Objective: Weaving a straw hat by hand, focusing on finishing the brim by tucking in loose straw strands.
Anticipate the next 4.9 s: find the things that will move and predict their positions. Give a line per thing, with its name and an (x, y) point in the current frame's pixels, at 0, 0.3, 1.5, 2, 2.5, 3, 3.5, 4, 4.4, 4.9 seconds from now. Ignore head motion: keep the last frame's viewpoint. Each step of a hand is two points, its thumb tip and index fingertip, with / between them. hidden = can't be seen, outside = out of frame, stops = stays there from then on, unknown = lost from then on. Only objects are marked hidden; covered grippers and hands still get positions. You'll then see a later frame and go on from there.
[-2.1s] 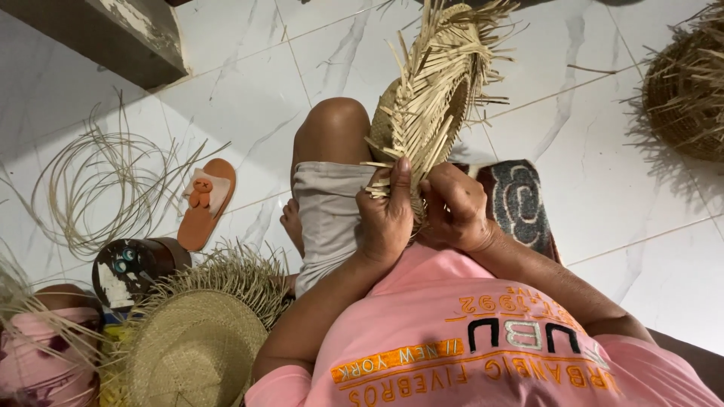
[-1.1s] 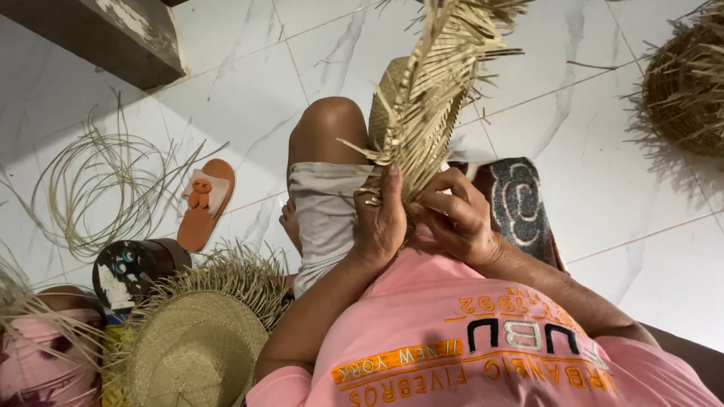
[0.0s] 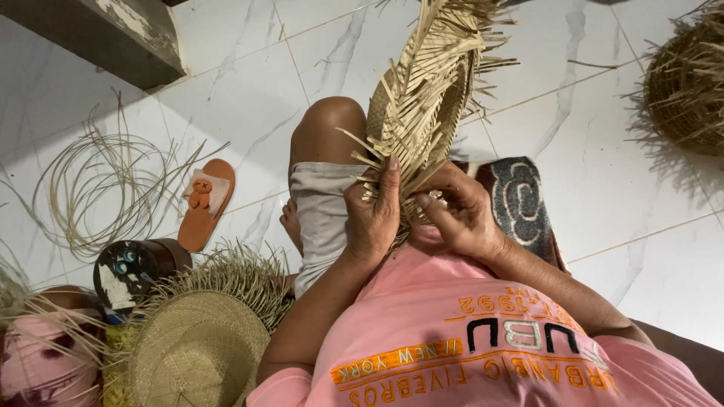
left hand: (396, 160)/(401, 196) (399, 158)/(408, 195) (397, 167)/(403, 181) (405, 171)/(413, 189) (396, 168)/(402, 185) (398, 170)/(408, 188) (408, 172)/(417, 185) (390, 164)/(397, 164) (404, 175)/(411, 178) (406, 172)/(412, 197)
right hand: (420, 196)/(418, 190) (413, 202)/(413, 194) (419, 196)/(414, 185) (426, 185)/(425, 177) (425, 184)/(428, 182) (416, 200)/(413, 194) (429, 176)/(427, 176) (420, 196)/(409, 190) (419, 201)/(415, 195) (433, 173)/(427, 175)

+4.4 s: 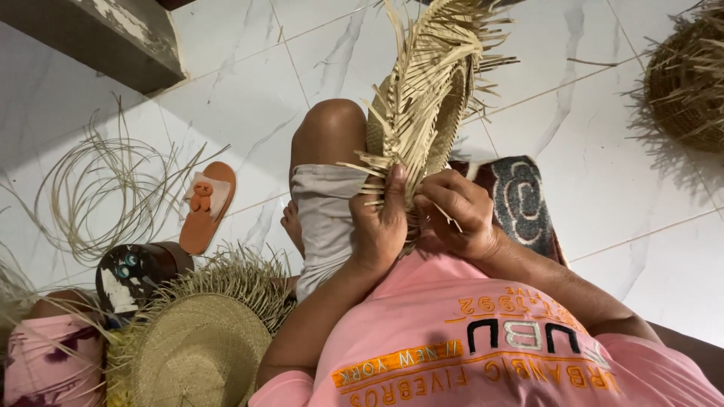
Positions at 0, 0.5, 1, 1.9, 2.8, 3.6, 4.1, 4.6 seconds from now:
left hand: (401, 174)/(408, 177) (402, 170)/(410, 196) (394, 170)/(403, 184) (407, 170)/(409, 187) (398, 179)/(415, 210) (399, 180)/(396, 167) (395, 177)/(402, 182) (398, 176)/(399, 183)
right hand: (416, 200)/(413, 193) (430, 171)/(425, 174) (417, 203)/(412, 192) (434, 169)/(425, 164) (424, 190)/(422, 183) (425, 197)/(415, 198) (420, 200)/(415, 193) (426, 172)/(426, 175)

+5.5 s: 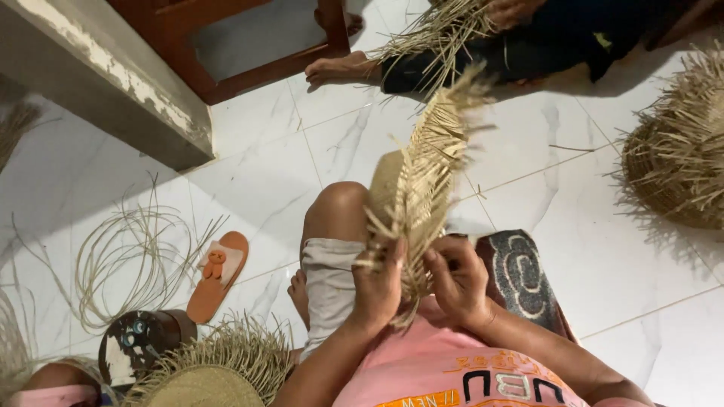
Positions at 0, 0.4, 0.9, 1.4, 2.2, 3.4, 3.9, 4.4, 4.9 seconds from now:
partly woven straw hat: (421, 187) (435, 194) (432, 195) (432, 197) (433, 190) (416, 185) (408, 180) (410, 181) (406, 187)
left hand: (402, 247)/(407, 239) (389, 236)/(398, 243) (389, 229)/(400, 243) (388, 246)/(403, 257) (359, 333)/(374, 325) (420, 311)/(392, 235) (381, 232)/(382, 237) (380, 223)/(380, 232) (365, 224)/(378, 256)
right hand: (432, 251)/(431, 254) (425, 252)/(426, 255) (428, 250)/(429, 255) (428, 250)/(430, 257) (429, 242)/(433, 252) (421, 225)/(424, 233) (396, 237)/(398, 241) (400, 240)/(401, 239) (397, 256)/(392, 249)

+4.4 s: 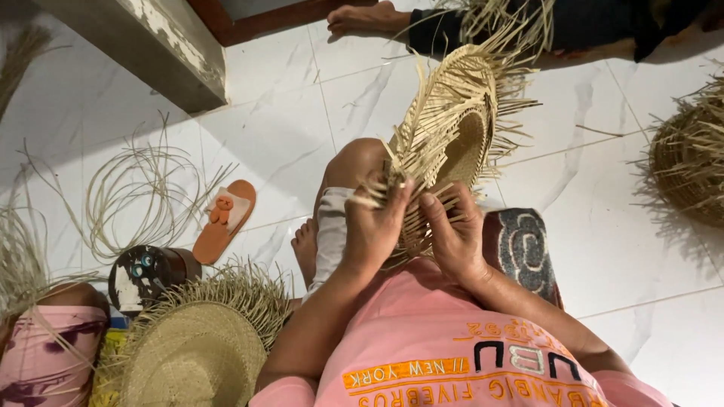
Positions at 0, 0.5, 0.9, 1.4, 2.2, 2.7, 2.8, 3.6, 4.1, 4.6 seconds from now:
left hand: (410, 177)/(407, 188) (397, 175)/(404, 211) (405, 187)/(414, 216) (409, 190)/(418, 213) (401, 181)/(406, 223) (414, 190)/(426, 220) (414, 191)/(428, 219) (401, 176)/(406, 222) (401, 180)/(412, 214) (412, 191)/(425, 213)
right hand: (426, 199)/(426, 198) (422, 214)/(417, 207) (421, 214)/(421, 207) (437, 194)/(436, 199) (430, 223)/(425, 215) (432, 220)/(428, 211) (434, 214)/(432, 208) (433, 206)/(428, 194) (434, 214)/(427, 210) (429, 213)/(429, 208)

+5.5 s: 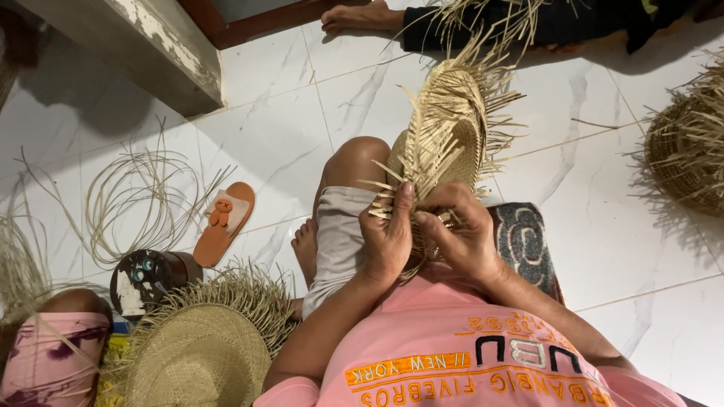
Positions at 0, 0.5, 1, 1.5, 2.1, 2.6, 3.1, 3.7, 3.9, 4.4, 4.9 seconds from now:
partly woven straw hat: (441, 142) (440, 143) (447, 143) (437, 124) (441, 132) (442, 131) (439, 133) (440, 138) (441, 133) (439, 138) (443, 132)
left hand: (410, 187)/(418, 208) (414, 190)/(423, 209) (432, 187)/(422, 185) (401, 175)/(415, 198) (405, 177)/(415, 187) (403, 183)/(417, 206) (410, 184)/(417, 195) (406, 182)/(415, 197) (408, 185)/(419, 205) (413, 190)/(419, 208) (411, 188)/(416, 194)
right hand: (420, 214)/(421, 204) (427, 201)/(425, 199) (434, 200)/(432, 201) (442, 202)/(433, 198) (424, 216)/(416, 208) (425, 210)/(422, 205) (441, 194)/(437, 198) (416, 217)/(421, 209) (422, 220)/(421, 215) (435, 197)/(436, 198) (431, 221)/(430, 217)

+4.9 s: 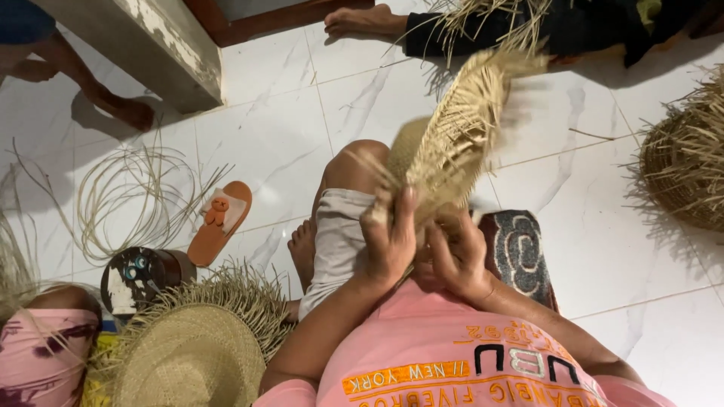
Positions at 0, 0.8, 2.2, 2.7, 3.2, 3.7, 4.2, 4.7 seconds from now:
left hand: (414, 192)/(419, 198) (410, 193)/(420, 198) (419, 193)/(426, 207) (416, 193)/(424, 211) (413, 189)/(421, 207) (417, 196)/(426, 203) (424, 198)/(428, 196) (405, 181)/(410, 217)
right hand: (433, 226)/(432, 222) (426, 227)/(426, 220) (430, 221)/(428, 214) (454, 198)/(448, 188) (423, 230)/(426, 215) (428, 222)/(429, 213) (440, 199)/(440, 200) (430, 221)/(425, 218)

